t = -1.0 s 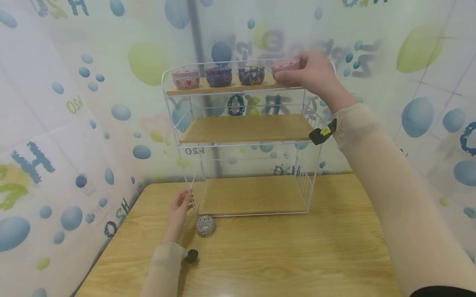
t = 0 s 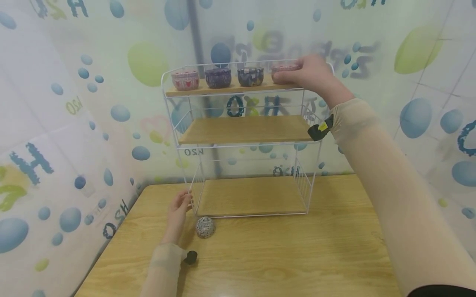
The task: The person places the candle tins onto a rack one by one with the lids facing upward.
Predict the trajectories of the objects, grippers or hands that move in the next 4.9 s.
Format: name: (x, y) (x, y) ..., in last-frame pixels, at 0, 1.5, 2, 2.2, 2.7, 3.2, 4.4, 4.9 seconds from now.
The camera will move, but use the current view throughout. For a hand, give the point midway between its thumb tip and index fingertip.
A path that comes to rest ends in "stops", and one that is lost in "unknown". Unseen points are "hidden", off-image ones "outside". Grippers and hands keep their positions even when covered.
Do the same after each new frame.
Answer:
right hand: (275, 74) (293, 66) (280, 94) (269, 111) (242, 154) (225, 185) (202, 216) (197, 223)

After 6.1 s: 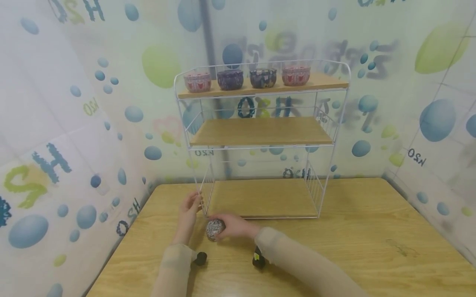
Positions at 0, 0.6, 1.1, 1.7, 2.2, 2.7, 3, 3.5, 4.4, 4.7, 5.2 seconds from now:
black-and-white patterned candle tin: (216, 229) (215, 229) (216, 228) (216, 224) (217, 221) (219, 220) (221, 218) (223, 216) (232, 212) (234, 210) (236, 207)
right hand: (207, 229) (208, 231) (208, 228) (210, 225) (212, 224) (213, 222) (213, 220) (217, 217) (225, 213) (227, 212) (229, 209)

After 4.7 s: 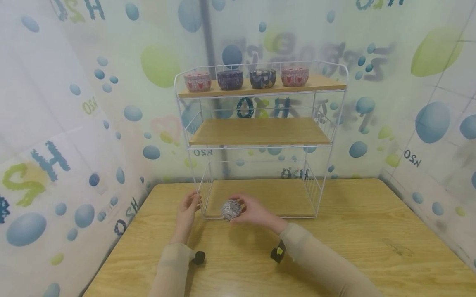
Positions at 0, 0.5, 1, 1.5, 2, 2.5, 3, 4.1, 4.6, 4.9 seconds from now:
black-and-white patterned candle tin: (233, 210) (235, 207) (236, 205) stops
right hand: (226, 211) (228, 208) (229, 206) (229, 205) stops

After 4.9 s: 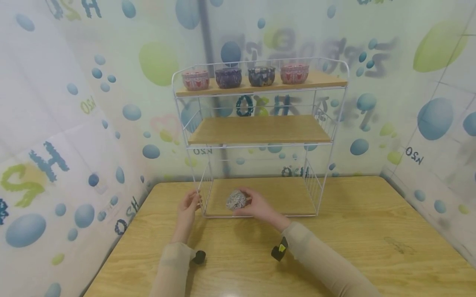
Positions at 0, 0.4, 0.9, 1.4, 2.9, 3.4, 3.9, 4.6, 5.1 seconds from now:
black-and-white patterned candle tin: (237, 200) (237, 200) (238, 200) (240, 198) (251, 192) (255, 187) (259, 181) (267, 173) (273, 168)
right hand: (230, 201) (230, 202) (231, 202) (234, 200) (244, 193) (249, 188) (253, 184) (261, 175) (265, 169)

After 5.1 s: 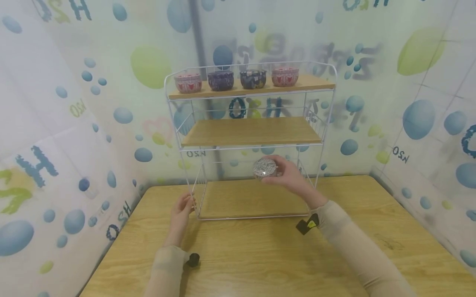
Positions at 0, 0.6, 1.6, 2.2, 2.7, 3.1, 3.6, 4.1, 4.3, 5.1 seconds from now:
black-and-white patterned candle tin: (266, 169) (271, 163) (284, 153) (292, 143) (299, 133) (304, 126) (309, 116) (317, 105) (320, 99) (324, 86)
right hand: (258, 170) (266, 165) (279, 153) (287, 142) (292, 131) (297, 123) (301, 114) (309, 104) (312, 98) (317, 85)

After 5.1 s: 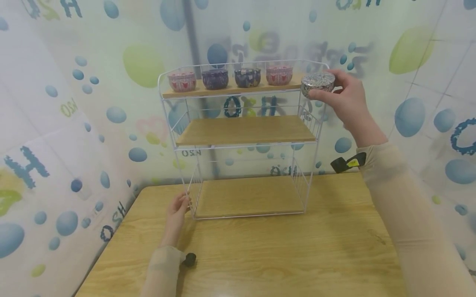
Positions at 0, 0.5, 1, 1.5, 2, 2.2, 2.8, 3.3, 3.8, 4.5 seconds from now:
black-and-white patterned candle tin: (318, 85) (318, 79) (316, 77) (313, 74) stops
right hand: (311, 83) (312, 76) (309, 73) (305, 71) (306, 66) stops

